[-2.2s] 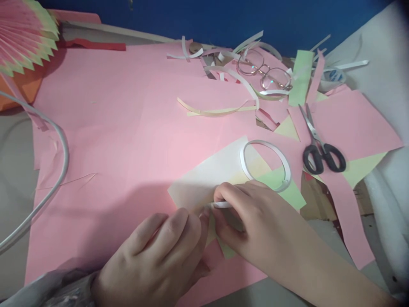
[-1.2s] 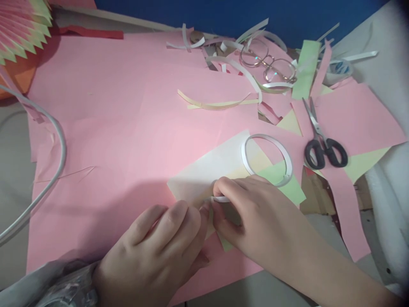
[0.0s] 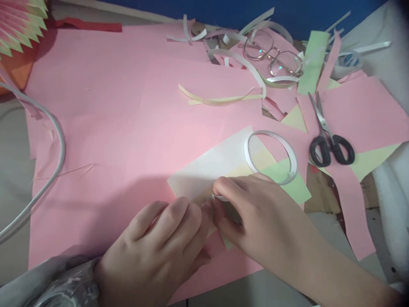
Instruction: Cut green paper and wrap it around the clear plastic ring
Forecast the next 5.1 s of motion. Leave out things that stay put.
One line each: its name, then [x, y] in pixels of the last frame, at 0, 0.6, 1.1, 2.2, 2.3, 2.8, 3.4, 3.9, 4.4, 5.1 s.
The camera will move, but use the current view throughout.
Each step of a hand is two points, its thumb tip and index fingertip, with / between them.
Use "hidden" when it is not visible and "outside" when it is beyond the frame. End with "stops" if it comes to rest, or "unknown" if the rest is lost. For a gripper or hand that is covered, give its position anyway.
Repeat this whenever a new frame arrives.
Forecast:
green and yellow paper sheet with glossy film: [224, 173] [224, 173] [223, 172] [219, 182] [220, 181] [221, 178] [222, 182] [223, 181] [223, 183] [220, 180]
white tape backing strip: [220, 198] [219, 197] [220, 195] [217, 193] [218, 193] hidden hidden hidden [225, 191] hidden
left hand: [209, 240]/[209, 208] [211, 239]/[210, 207] [210, 239]/[209, 210] [212, 244]/[209, 209] [211, 244]/[208, 211] [211, 240]/[215, 205] [218, 254]/[220, 194] [220, 269]/[221, 196] [218, 267]/[217, 197] [215, 267]/[212, 203]
right hand: [222, 201]/[228, 210] [222, 201]/[225, 209] [222, 199]/[230, 205] [239, 195]/[237, 205] [242, 196]/[240, 206] [238, 192]/[239, 204] [242, 193]/[241, 202] [241, 190]/[235, 191] [245, 189]/[238, 191] [238, 185]/[234, 197]

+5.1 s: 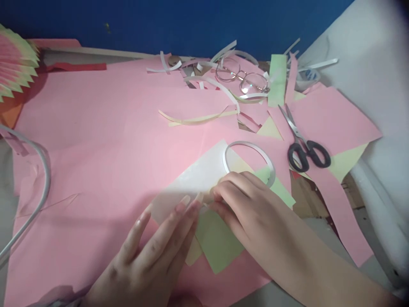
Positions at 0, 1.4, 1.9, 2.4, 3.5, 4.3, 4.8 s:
left hand: [206, 294]/[198, 222] [205, 302]/[199, 223] [206, 304]/[204, 230] [204, 304]/[205, 245] outside/[210, 239] outside/[206, 238] outside/[206, 240]
right hand: [222, 201]/[220, 213] [225, 202]/[222, 212] [221, 202]/[219, 213] [219, 200]/[220, 212] [236, 192]/[228, 198] [227, 202]/[221, 210] [229, 201]/[219, 208]

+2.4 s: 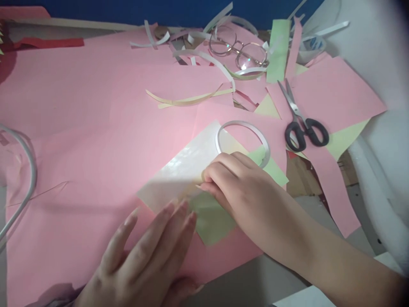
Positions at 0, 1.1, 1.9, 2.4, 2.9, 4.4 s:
left hand: [198, 274]/[198, 224] [199, 278]/[203, 219] [198, 278]/[200, 218] [200, 290]/[199, 220] stops
right hand: [212, 182]/[213, 194] [227, 171]/[219, 178] [218, 182]/[213, 191] [222, 183]/[211, 189] [230, 189]/[218, 195] [224, 187]/[213, 194]

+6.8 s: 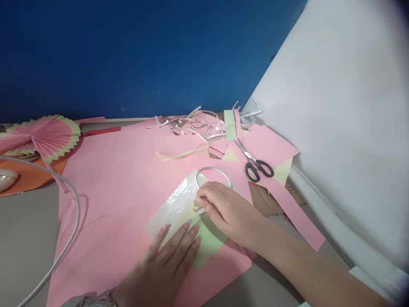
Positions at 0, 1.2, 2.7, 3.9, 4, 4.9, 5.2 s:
green and yellow paper sheet with glossy film: [194, 217] hidden [186, 224] stops
white tape ring: [213, 184] [204, 187] [229, 177] stops
white tape backing strip: [199, 211] [200, 208] [210, 203] [214, 200] stops
right hand: [206, 201]/[202, 209] [208, 204]/[211, 209] [219, 199]/[223, 206] [207, 201]/[218, 203] [208, 201]/[218, 203] stops

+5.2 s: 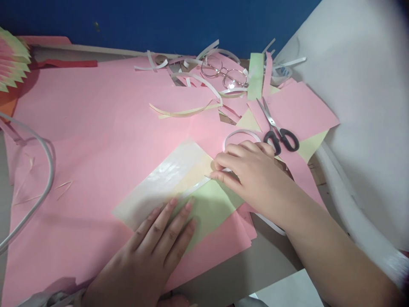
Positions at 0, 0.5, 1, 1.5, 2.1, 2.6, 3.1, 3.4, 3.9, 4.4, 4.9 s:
green and yellow paper sheet with glossy film: [183, 194] [182, 195] [180, 202] [174, 200] [172, 203] stops
white tape ring: [242, 148] [241, 147] [240, 154] [238, 158] [239, 157] [240, 161] [241, 159] [241, 158] [245, 163] [252, 177] [254, 180]
white tape backing strip: [220, 172] [219, 173] [216, 178] [199, 188] [200, 185] [196, 194] [198, 192] [199, 193] [200, 190] [216, 183] [222, 180]
left hand: [194, 292]/[197, 221] [189, 294]/[198, 249] [190, 287]/[208, 258] [194, 296]/[188, 218] [169, 274]/[177, 229] [203, 293]/[196, 216] [197, 288]/[195, 214] [196, 295]/[200, 219] [195, 297]/[196, 218] [197, 295]/[197, 217] [196, 292]/[197, 220]
right hand: [215, 169]/[221, 175] [215, 171]/[220, 176] [208, 178]/[217, 185] [208, 179]/[210, 187] [208, 179]/[213, 185] [206, 184]/[211, 192] [208, 181]/[215, 189] [209, 182]/[217, 191] [208, 184]/[222, 191] [222, 177]/[237, 181] [231, 173]/[237, 181]

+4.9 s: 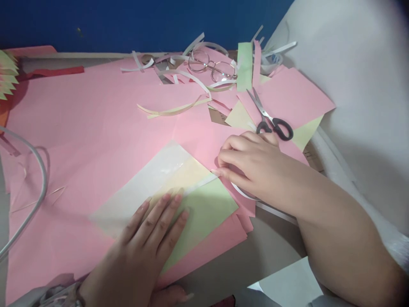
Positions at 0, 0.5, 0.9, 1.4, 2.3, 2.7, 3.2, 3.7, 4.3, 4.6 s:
green and yellow paper sheet with glossy film: [165, 202] [165, 201] [166, 202] [165, 202] [163, 207] [155, 213] [155, 214] [155, 212] [153, 215] [152, 214]
white tape ring: [245, 172] [245, 173] [241, 172] hidden hidden [242, 177] [242, 178] [242, 178] [235, 180] [235, 180]
white tape backing strip: [213, 175] [211, 174] [208, 179] [205, 182] [199, 186] [191, 193] [192, 193] [192, 193] [202, 186] [202, 189]
left hand: [192, 286]/[190, 215] [191, 285]/[191, 214] [191, 288]/[190, 216] [193, 288]/[190, 214] [189, 292]/[186, 219] [193, 284]/[189, 217] [191, 278]/[188, 217] [190, 283]/[183, 227] [194, 276]/[194, 212] [193, 273]/[194, 211]
right hand: [221, 166]/[229, 174] [222, 161]/[221, 166] [211, 178]/[216, 181] [209, 175]/[218, 182] [205, 178]/[214, 187] [202, 183]/[210, 192] [202, 183]/[209, 192] [199, 184]/[209, 193] [212, 183]/[212, 189] [214, 189]/[210, 192]

